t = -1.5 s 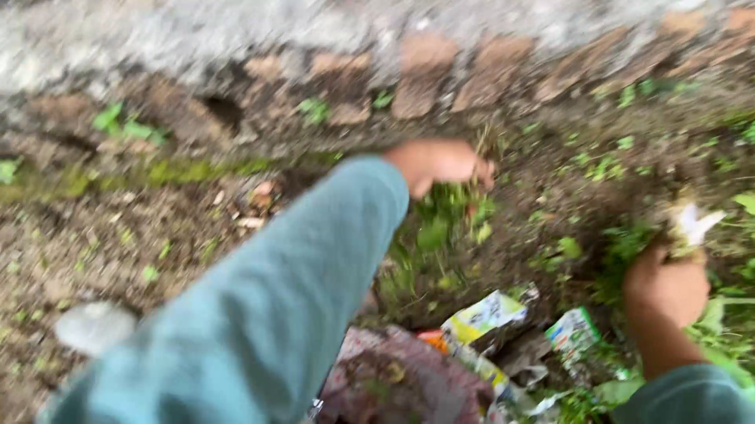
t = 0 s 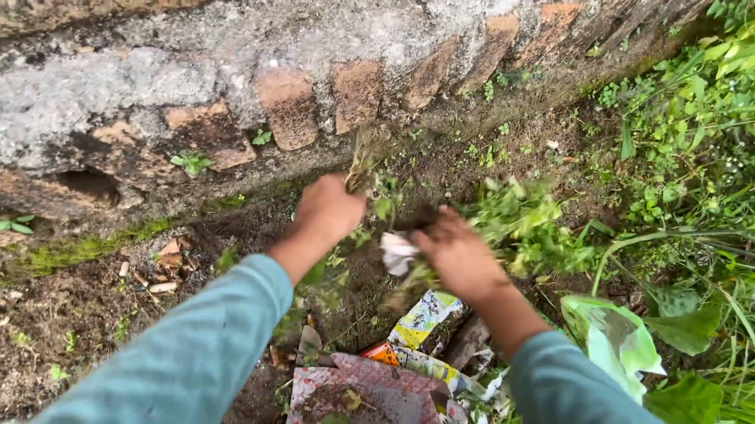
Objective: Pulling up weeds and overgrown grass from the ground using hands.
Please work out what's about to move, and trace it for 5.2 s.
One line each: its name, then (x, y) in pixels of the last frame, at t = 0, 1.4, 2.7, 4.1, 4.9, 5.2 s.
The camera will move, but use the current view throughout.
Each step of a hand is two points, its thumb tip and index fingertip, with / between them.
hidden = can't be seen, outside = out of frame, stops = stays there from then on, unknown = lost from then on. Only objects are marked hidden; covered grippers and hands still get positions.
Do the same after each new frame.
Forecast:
weed bunch with roots and white scrap: (407, 259) (421, 233) (441, 199) (522, 270) (552, 239) (508, 242)
small leafy weed bunch: (354, 188) (379, 211) (286, 206) (374, 258) (441, 234) hidden
left hand: (363, 196)/(350, 190) (409, 238)/(385, 193) (361, 202)/(377, 173) (460, 269)/(469, 232) (471, 228)/(449, 235) (534, 264)/(500, 237)
right hand: (437, 246)/(416, 230) (449, 238)/(436, 202) (469, 201)/(460, 166) (488, 283)/(495, 279) (536, 274)/(551, 258) (495, 269)/(499, 257)

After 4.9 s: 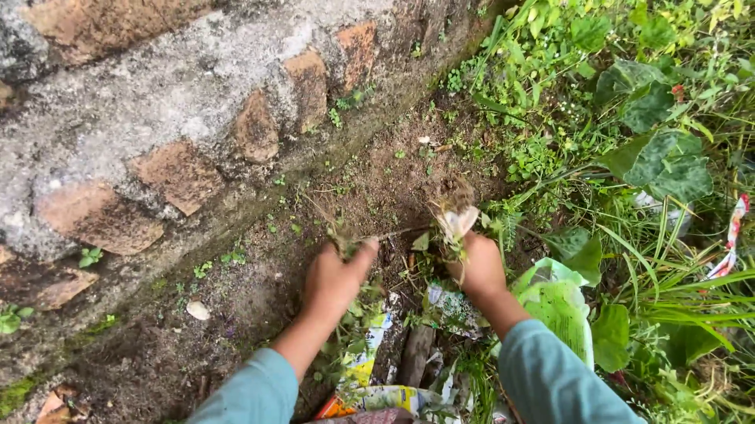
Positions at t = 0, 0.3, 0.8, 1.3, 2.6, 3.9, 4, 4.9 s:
weed bunch with roots and white scrap: (455, 226) (414, 247) (346, 252) (340, 257) (342, 261) outside outside hidden
yellow and white wrapper: (366, 347) (366, 347) (366, 347) (366, 347) (366, 347) outside outside hidden
light green plastic bag: (552, 309) (552, 309) (552, 309) (552, 309) (552, 309) (651, 381) (633, 376) (633, 376)
left hand: (372, 249)/(358, 262) (439, 260)/(406, 244) (357, 257)/(358, 259) (351, 266)/(341, 267) (354, 266)/(345, 265) (753, 189)/(711, 203) outside/(746, 222) (522, 25)/(520, 33)
right hand: (454, 263)/(462, 244) (413, 276)/(413, 262) (458, 234)/(485, 208) (462, 245)/(459, 254) (402, 264)/(415, 264) outside outside (727, 199)/(706, 174)

